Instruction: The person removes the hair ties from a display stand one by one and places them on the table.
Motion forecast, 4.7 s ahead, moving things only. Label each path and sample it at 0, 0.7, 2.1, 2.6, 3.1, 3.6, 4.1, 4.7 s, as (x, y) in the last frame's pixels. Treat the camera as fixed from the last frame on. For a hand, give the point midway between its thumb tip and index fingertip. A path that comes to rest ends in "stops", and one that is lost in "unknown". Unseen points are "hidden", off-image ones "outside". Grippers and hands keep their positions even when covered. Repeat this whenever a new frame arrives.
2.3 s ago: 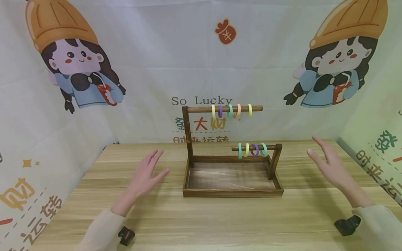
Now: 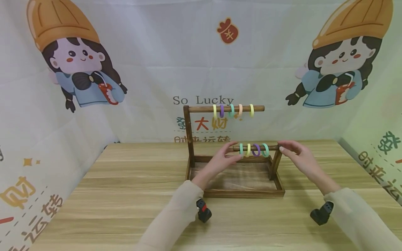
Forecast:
mint green hair tie: (241, 150) (241, 149) (223, 149) (215, 159) (205, 171) (196, 185) (186, 191) (174, 196)
left hand: (233, 146) (236, 145) (220, 147) (213, 155) (204, 169) (196, 180) (188, 188) (177, 192)

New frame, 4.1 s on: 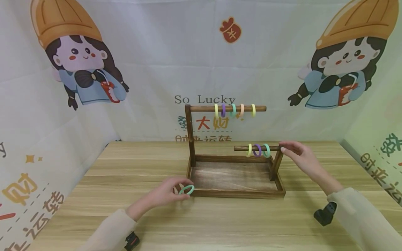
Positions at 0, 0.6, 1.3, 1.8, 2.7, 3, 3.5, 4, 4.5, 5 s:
mint green hair tie: (187, 190) (175, 195) (162, 203) (158, 206) stops
left hand: (188, 187) (178, 191) (167, 199) (162, 203) (179, 189) (192, 184) (209, 177) (220, 166) (228, 155) (234, 149)

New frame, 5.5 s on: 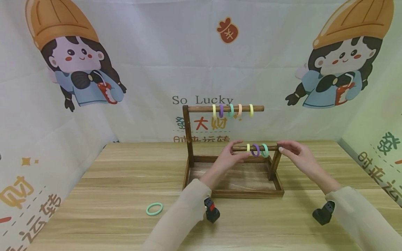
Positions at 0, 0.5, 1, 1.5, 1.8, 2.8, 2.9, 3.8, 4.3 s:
yellow hair tie: (248, 149) (248, 148) (243, 148) (236, 145) (233, 146) (223, 157) (222, 158) (216, 171) (209, 179)
left hand: (239, 144) (241, 144) (238, 145) (231, 143) (228, 144) (221, 153) (221, 154) (215, 167) (208, 175)

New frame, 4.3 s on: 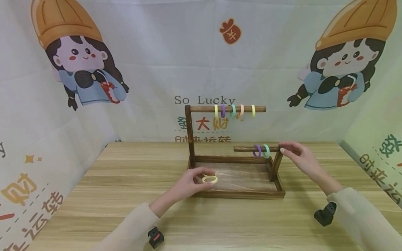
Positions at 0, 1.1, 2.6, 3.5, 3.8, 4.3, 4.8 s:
yellow hair tie: (210, 179) (187, 203) (178, 209) stops
left hand: (209, 175) (189, 198) (191, 187) (216, 171) (218, 164) (225, 155) (235, 148)

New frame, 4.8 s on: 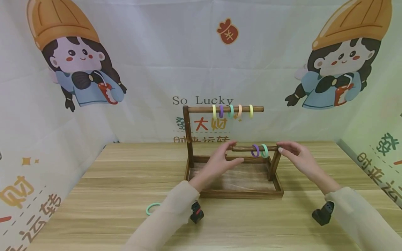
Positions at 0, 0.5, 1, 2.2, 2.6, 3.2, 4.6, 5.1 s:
purple hair tie: (256, 151) (256, 151) (256, 151) (252, 149) (247, 149) (242, 150) (229, 150) (225, 150)
left hand: (233, 148) (243, 145) (247, 148) (245, 148) (242, 149) (237, 150) (226, 147) (223, 147)

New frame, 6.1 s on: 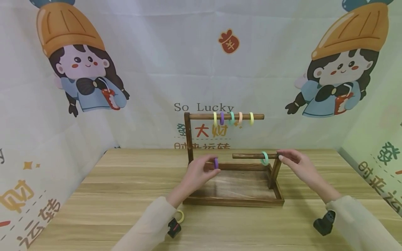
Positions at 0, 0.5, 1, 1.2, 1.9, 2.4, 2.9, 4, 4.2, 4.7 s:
purple hair tie: (216, 163) (213, 169) (209, 176) (207, 179) (204, 194) (202, 206) (201, 215) (200, 220) stops
left hand: (214, 161) (211, 166) (207, 174) (206, 176) (203, 190) (202, 202) (199, 210) (201, 207) (207, 203) (218, 193)

